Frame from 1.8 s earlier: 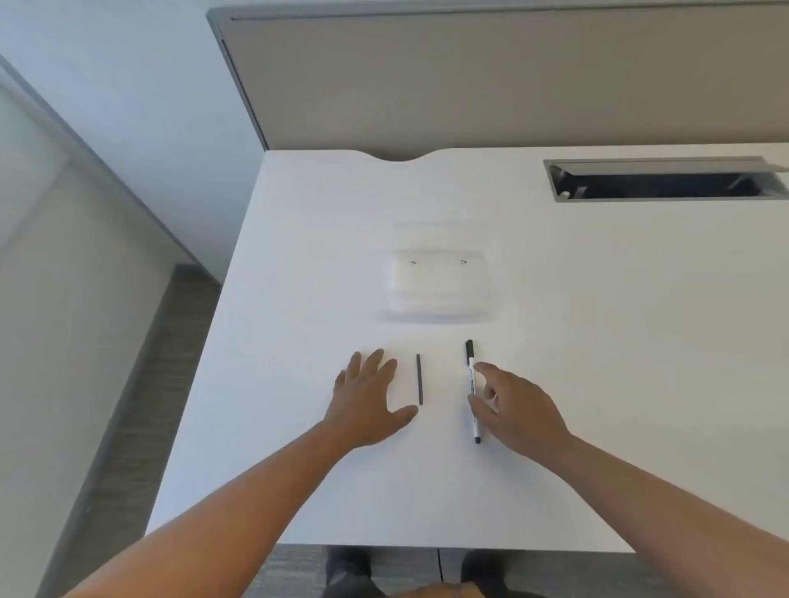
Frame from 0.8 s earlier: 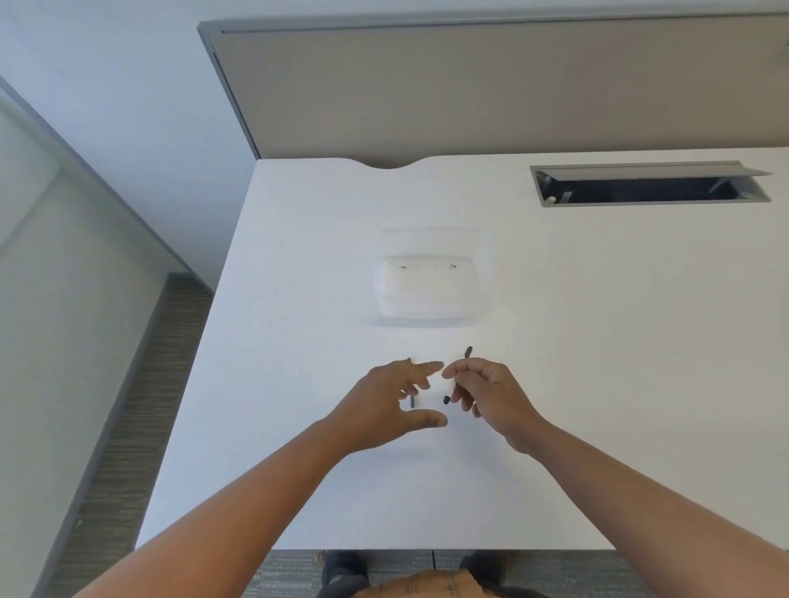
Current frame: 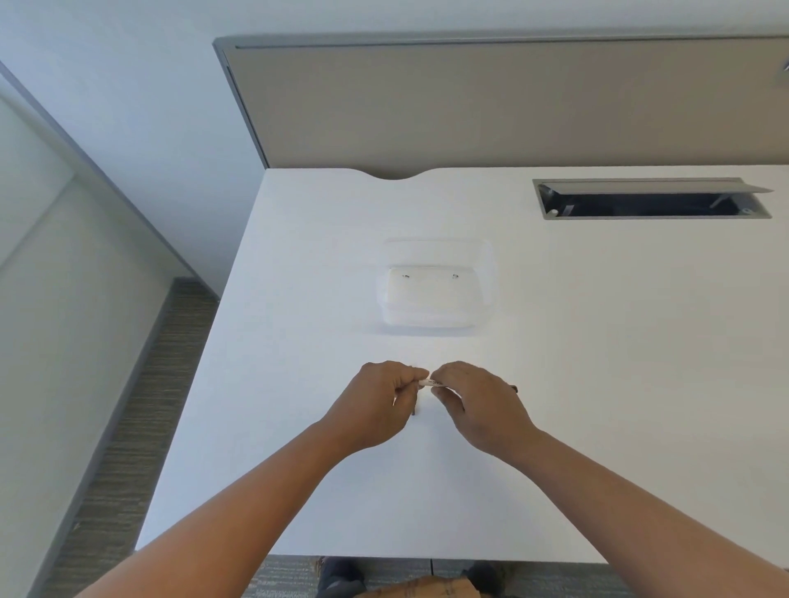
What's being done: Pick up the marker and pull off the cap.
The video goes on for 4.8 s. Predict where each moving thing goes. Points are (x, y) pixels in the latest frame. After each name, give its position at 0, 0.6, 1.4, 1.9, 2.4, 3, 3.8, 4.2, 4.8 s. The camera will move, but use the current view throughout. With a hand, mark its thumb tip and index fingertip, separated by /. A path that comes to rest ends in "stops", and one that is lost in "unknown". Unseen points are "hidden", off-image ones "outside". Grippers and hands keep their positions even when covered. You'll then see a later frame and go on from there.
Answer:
white marker with black cap: (454, 386) (462, 391) (470, 396) (471, 400) (469, 404) (433, 395) (389, 364) (382, 370) (380, 366)
left hand: (414, 383)/(433, 373) (414, 389)/(438, 385) (415, 394)/(397, 411) (419, 395)/(395, 408) (420, 400)/(394, 411) (429, 352)/(438, 358) (435, 370)/(437, 368) (428, 369)/(426, 377) (426, 367)/(427, 374)
right hand: (438, 387)/(430, 383) (425, 385)/(430, 397) (425, 393)/(440, 411) (438, 401)/(443, 413) (441, 407)/(441, 418) (425, 370)/(424, 330) (444, 357)/(453, 396) (441, 369)/(445, 384) (441, 369)/(441, 382)

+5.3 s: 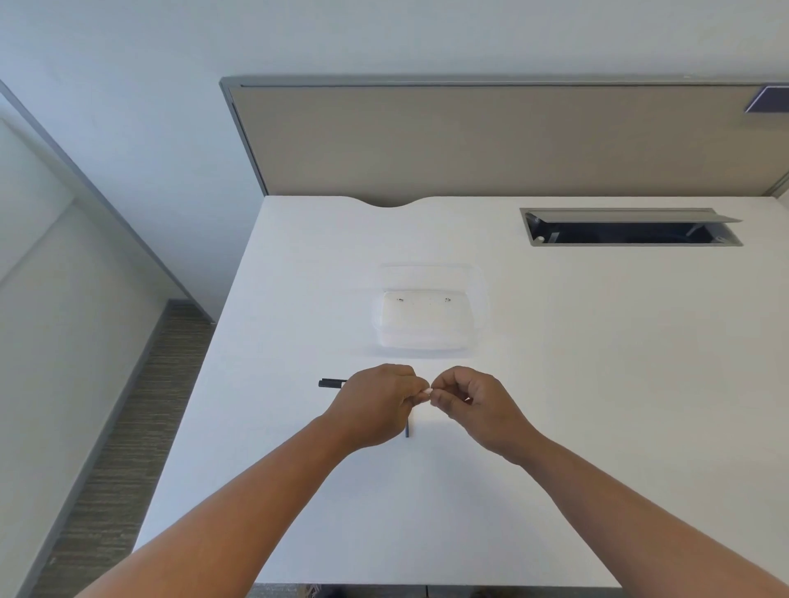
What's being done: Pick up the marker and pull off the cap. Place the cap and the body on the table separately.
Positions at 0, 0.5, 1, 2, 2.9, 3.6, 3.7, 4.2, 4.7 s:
short black marker end plug: hidden hidden (436, 396) (440, 395) hidden (458, 396) (470, 397) (475, 402) (471, 403)
left hand: (422, 388)/(420, 396) (425, 391)/(420, 402) (426, 388)/(420, 400) (426, 393)/(418, 406) (423, 391)/(413, 405) (417, 389)/(398, 403) stops
right hand: (435, 389)/(433, 401) (435, 390)/(433, 408) (439, 384)/(433, 406) (439, 384)/(435, 414) (433, 391)/(435, 403) (468, 402)/(465, 406) (477, 406)/(475, 411) (476, 407)/(486, 416) (470, 409)/(484, 415)

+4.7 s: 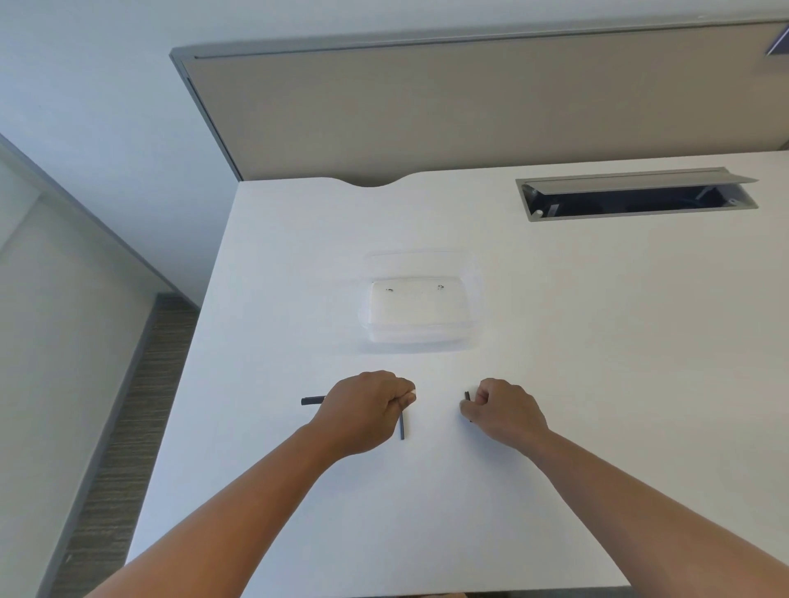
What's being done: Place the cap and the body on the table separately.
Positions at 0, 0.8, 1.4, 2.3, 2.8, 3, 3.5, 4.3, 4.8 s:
white marker with black cap: (359, 398) (363, 399) (404, 411) (483, 369) (455, 357) (446, 357) (436, 372) (433, 366) (424, 378)
left hand: (405, 391)/(388, 408) (413, 392)/(394, 409) (410, 372)/(421, 357) (432, 395)/(430, 391) (375, 452)/(379, 368) (372, 461)/(378, 368) stops
right hand: (468, 406)/(483, 412) (465, 412)/(487, 409) (422, 434)/(433, 392) (454, 372)/(457, 374) (442, 360)/(438, 372) (434, 358)/(438, 367) (430, 375)/(439, 386) (422, 361)/(425, 367) (417, 381)/(428, 388)

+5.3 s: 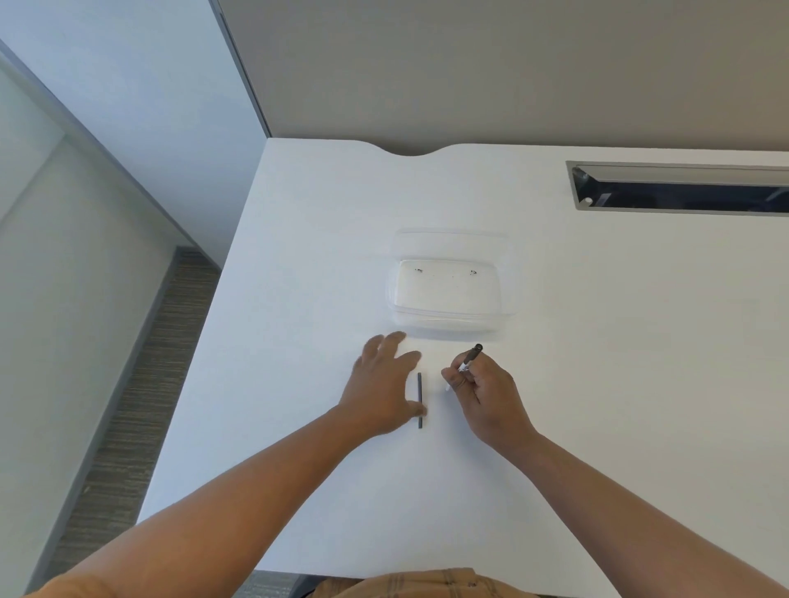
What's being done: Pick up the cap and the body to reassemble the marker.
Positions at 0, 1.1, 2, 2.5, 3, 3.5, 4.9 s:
white marker with black cap: (464, 366) (412, 349) (392, 373) (387, 373) (372, 365) stops
thin dark ink refill: hidden hidden (454, 387) (459, 383) (473, 350) (458, 295) (441, 330)
left hand: (430, 408)/(421, 354) (439, 376)/(438, 372) (423, 380)/(422, 381) (421, 375)/(415, 381) (406, 360)/(403, 373) (403, 354)/(403, 364) (398, 357)/(399, 371)
right hand: (450, 368)/(459, 380) (442, 394)/(446, 390) (459, 391)/(452, 387) (458, 387)/(450, 369) (483, 351)/(473, 346) (469, 293)/(459, 299) (454, 309)/(448, 314)

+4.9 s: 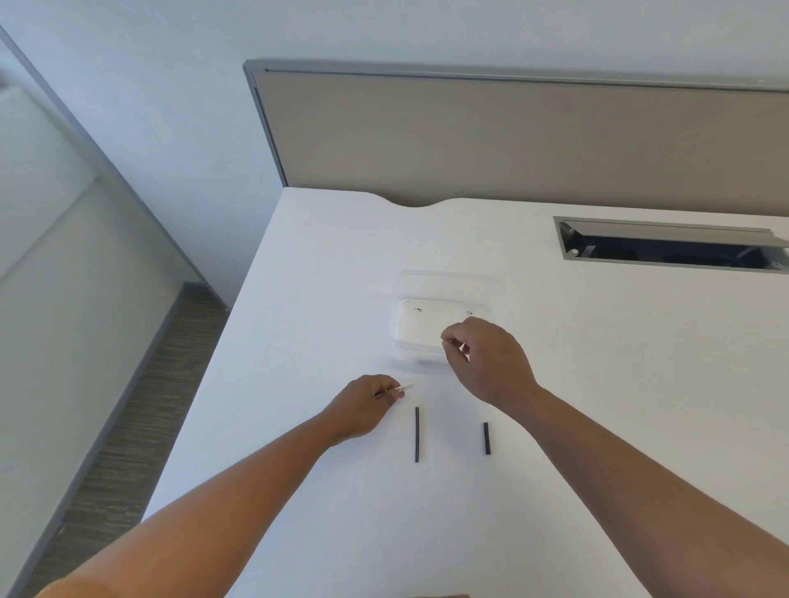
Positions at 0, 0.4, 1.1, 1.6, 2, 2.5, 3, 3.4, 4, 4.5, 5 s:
white marker with black cap: (374, 396) (364, 416) (358, 434) (370, 433) (376, 436) (379, 439) (383, 443) (383, 441) (387, 439) stops
thin dark ink refill: (417, 434) (417, 434) (423, 435) (441, 390) (447, 394) (449, 399) (452, 401) stops
left hand: (398, 389)/(398, 404) (381, 408)/(394, 415) (378, 425)/(390, 431) (388, 423)/(403, 427) (395, 426)/(411, 427) (399, 429)/(413, 433) (402, 434)/(417, 438) (401, 434)/(417, 436) (404, 430)/(419, 433) stops
right hand: (451, 344)/(446, 349) (428, 415)/(436, 428) (429, 444)/(436, 452) (440, 403)/(440, 401) (438, 402)/(441, 405) (437, 406)/(446, 409) (442, 409)/(449, 410) (438, 414)/(448, 408) (438, 410)/(450, 406) (436, 412)/(446, 407) (438, 408)/(442, 405)

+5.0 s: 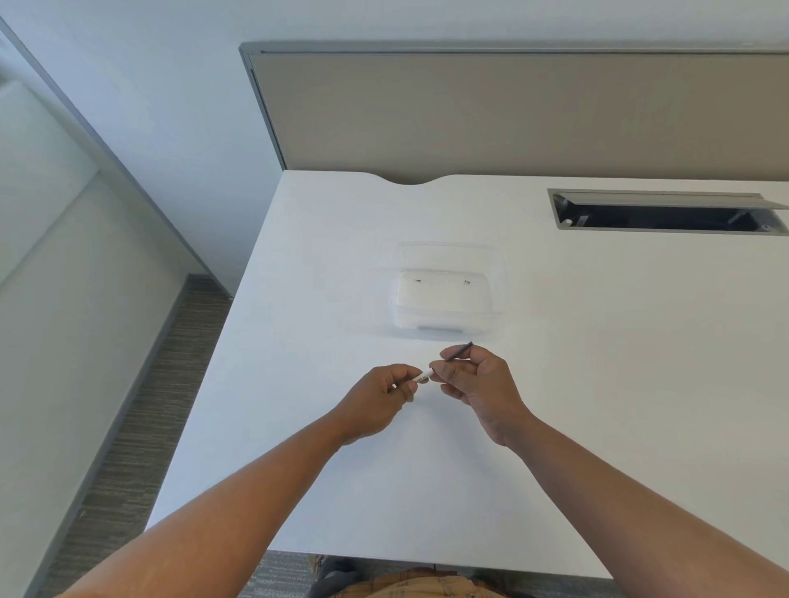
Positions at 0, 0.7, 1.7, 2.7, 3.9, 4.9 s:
white marker with black cap: (392, 390) (397, 377) (399, 378) (396, 372) stops
short black marker end plug: hidden hidden (486, 394) (455, 359) (450, 370) (451, 373)
left hand: (411, 382)/(426, 385) (401, 381)/(424, 375) (408, 377)/(427, 375) (406, 369)/(426, 365) (422, 369)/(436, 366) (424, 369)/(434, 378)
right hand: (437, 363)/(441, 361) (460, 339)/(451, 343) (483, 406)/(497, 408) (459, 373)/(464, 371) (450, 370)/(449, 372) (453, 373)/(455, 386)

